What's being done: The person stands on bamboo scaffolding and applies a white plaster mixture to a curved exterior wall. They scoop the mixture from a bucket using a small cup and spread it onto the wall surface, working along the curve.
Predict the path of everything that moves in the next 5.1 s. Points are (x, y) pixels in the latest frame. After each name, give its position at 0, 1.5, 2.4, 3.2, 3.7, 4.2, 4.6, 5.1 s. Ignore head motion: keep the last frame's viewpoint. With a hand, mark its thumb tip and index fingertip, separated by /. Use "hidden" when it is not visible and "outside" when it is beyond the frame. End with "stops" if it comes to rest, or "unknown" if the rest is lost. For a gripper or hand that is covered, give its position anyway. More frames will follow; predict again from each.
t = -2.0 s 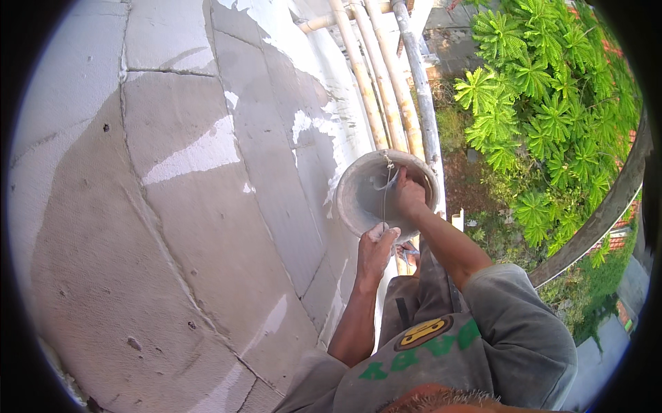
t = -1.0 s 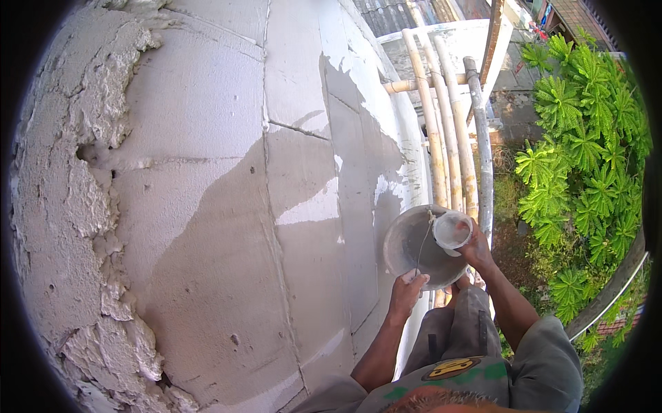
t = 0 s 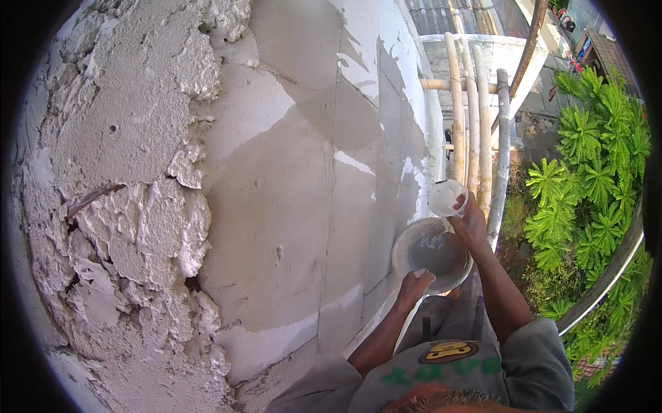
grey bucket with wire handle: (431, 256) (463, 239) (442, 177) (446, 190) (443, 172) (451, 152) (465, 142) (470, 139)
small clear plastic cup: (448, 199) (462, 228) (474, 147) (434, 115) (394, 45) (468, 170) (459, 169) (464, 164)
left hand: (433, 275)/(431, 281) (459, 270)/(448, 280) (446, 200)/(446, 208) (446, 208)/(447, 216) (444, 192)/(445, 197) (456, 174)/(454, 182) (466, 168)/(459, 180) (477, 166)/(470, 174)
right hand: (446, 212)/(458, 198) (462, 233)/(470, 222) (471, 155)/(477, 142) (440, 126)/(444, 114) (414, 59)/(416, 54) (469, 173)/(483, 160) (462, 177)/(476, 164) (449, 170)/(470, 158)

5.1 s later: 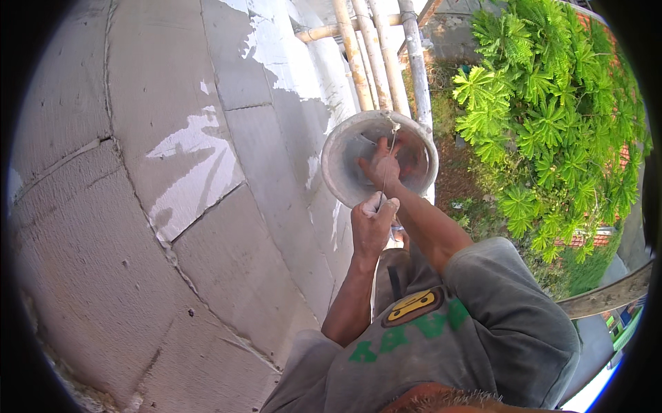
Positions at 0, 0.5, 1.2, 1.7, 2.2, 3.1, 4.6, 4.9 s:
grey bucket with wire handle: (379, 161) (380, 162) (365, 152) (341, 163) (351, 171) (351, 165) (353, 162) (356, 154)
small clear plastic cup: (376, 148) (366, 156) (360, 149) (394, 111) hidden (267, 11) (378, 120) (364, 148)
left hand: (395, 200)/(387, 217) (400, 203)/(388, 220) (373, 187)/(367, 203) (352, 190)/(353, 201) (356, 195)/(354, 208) (354, 194)/(357, 197) (365, 192)/(366, 198) (366, 188)/(363, 200)
right hand: (359, 162)/(381, 137) (376, 169)/(384, 142) (361, 162)/(365, 138) (384, 127)/(396, 97) unknown

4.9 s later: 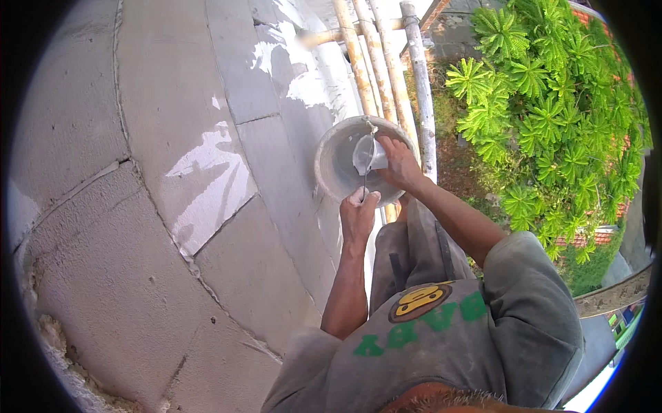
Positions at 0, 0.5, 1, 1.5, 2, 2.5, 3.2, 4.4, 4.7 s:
grey bucket with wire handle: (363, 162) (389, 174) (378, 148) (351, 124) (367, 164) (362, 158) (364, 169) (402, 145) (405, 127)
small clear plastic cup: (370, 155) (369, 163) (362, 174) (399, 110) (314, 75) (359, 111) (322, 105) (404, 185) (444, 78)
left hand: (374, 195)/(370, 206) (421, 199)/(411, 211) (408, 168)/(405, 176) (374, 146)/(376, 159) (377, 181)/(377, 194) (379, 188)/(377, 193) (375, 195)/(373, 206) (373, 166)/(355, 158) (377, 154)/(373, 147)
right hand: (380, 169)/(379, 140) (380, 162)/(369, 145) (375, 178)/(360, 157) (398, 125)/(398, 94) (322, 90)/(329, 67) (362, 121)/(367, 95) (336, 115)/(341, 104) (430, 205)/(403, 179) (443, 107)/(437, 80)

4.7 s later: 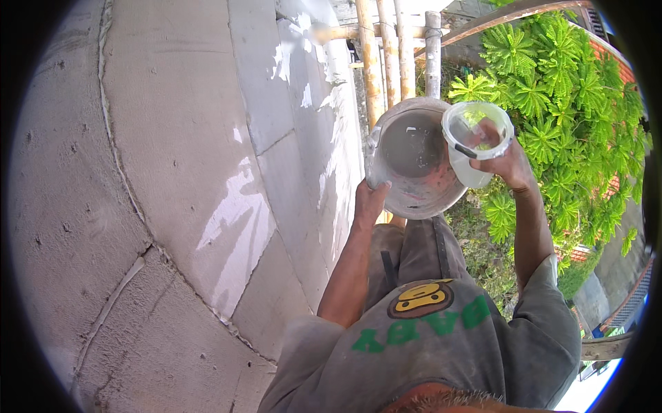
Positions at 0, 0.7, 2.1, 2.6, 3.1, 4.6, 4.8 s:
grey bucket with wire handle: (418, 158) (387, 134) (394, 67) (383, 62) (365, 81) (370, 149) (371, 147)
small clear plastic cup: (477, 137) (433, 184) (406, 129) (401, 123) (425, 119) hidden hidden
left hand: (388, 182)/(382, 171) (355, 168)/(344, 153) (336, 116)/(323, 75) (331, 116)/(315, 78) (334, 121)/(323, 109) (347, 177)/(340, 170) (347, 176)/(341, 170)
right hand: (470, 170)/(468, 134) (440, 197)/(441, 165) (397, 134)/(396, 106) (399, 111)/(394, 94) (417, 129)/(423, 105) unknown

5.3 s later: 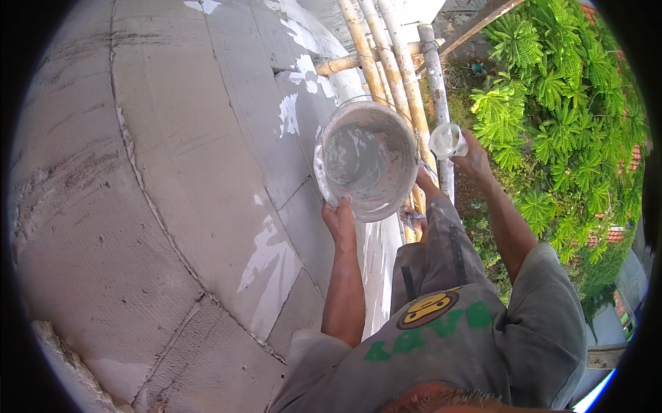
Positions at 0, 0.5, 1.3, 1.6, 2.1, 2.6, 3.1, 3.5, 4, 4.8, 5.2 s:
grey bucket with wire handle: (366, 161) (355, 143) (338, 113) (331, 95) (361, 144) (402, 226) (395, 215) (396, 211) (388, 205) (384, 203) (360, 194)
small clear plastic cup: (448, 141) (412, 173) (386, 147) (377, 134) (442, 143) (354, 96) (386, 130) (368, 81) (338, 82) (454, 200) (396, 216)
left hand: (346, 196)/(339, 184) (326, 188)/(311, 168) (303, 175)/(283, 147) (293, 160)/(270, 127) (343, 184)/(332, 171) (376, 248)/(369, 238) (375, 243)/(365, 233) (374, 234)/(365, 225) (370, 234)/(363, 225) (355, 237)/(343, 221) (316, 252)/(294, 231)
right hand: (447, 154)/(454, 132) (416, 188)/(418, 161) (383, 156)/(382, 123) (374, 149)/(372, 109) (441, 158)/(447, 136) (366, 111)/(372, 99) (387, 140)/(394, 124) (375, 89)/(381, 76) (347, 95)/(352, 73) (454, 213)/(462, 192) (401, 231)/(403, 203)

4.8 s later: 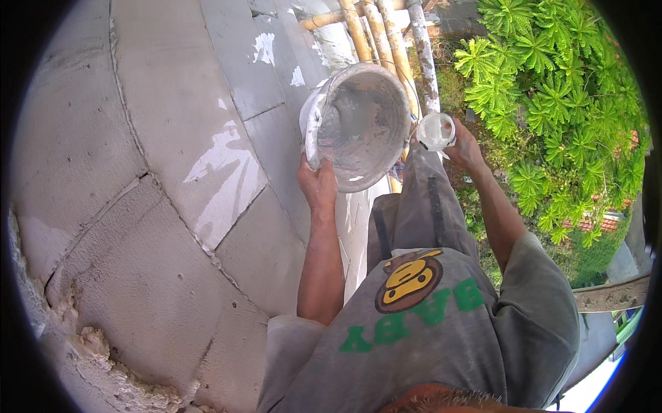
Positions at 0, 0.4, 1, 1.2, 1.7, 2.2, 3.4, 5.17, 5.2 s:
grey bucket with wire handle: (357, 127) (318, 90) (290, 73) (268, 58) (292, 97) (357, 174) (357, 189) (347, 155) (350, 157)
small clear plastic cup: (435, 132) (369, 138) (348, 107) (341, 93) (404, 112) outside hidden (357, 240) (353, 235)
left hand: (327, 161)/(315, 148) (273, 151)/(252, 132) (234, 156)/(203, 126) (216, 156)/(186, 129) (267, 150)/(256, 141) (332, 207)/(326, 204) (336, 220)/(337, 220) (332, 205)/(329, 208) (333, 205)/(329, 207)
right hand: (436, 145)/(443, 124) (375, 154)/(377, 125) (354, 125)/(351, 93) (345, 110)/(343, 79) (412, 129)/(413, 102) outside outside (378, 255)/(351, 209) (373, 255)/(346, 207)

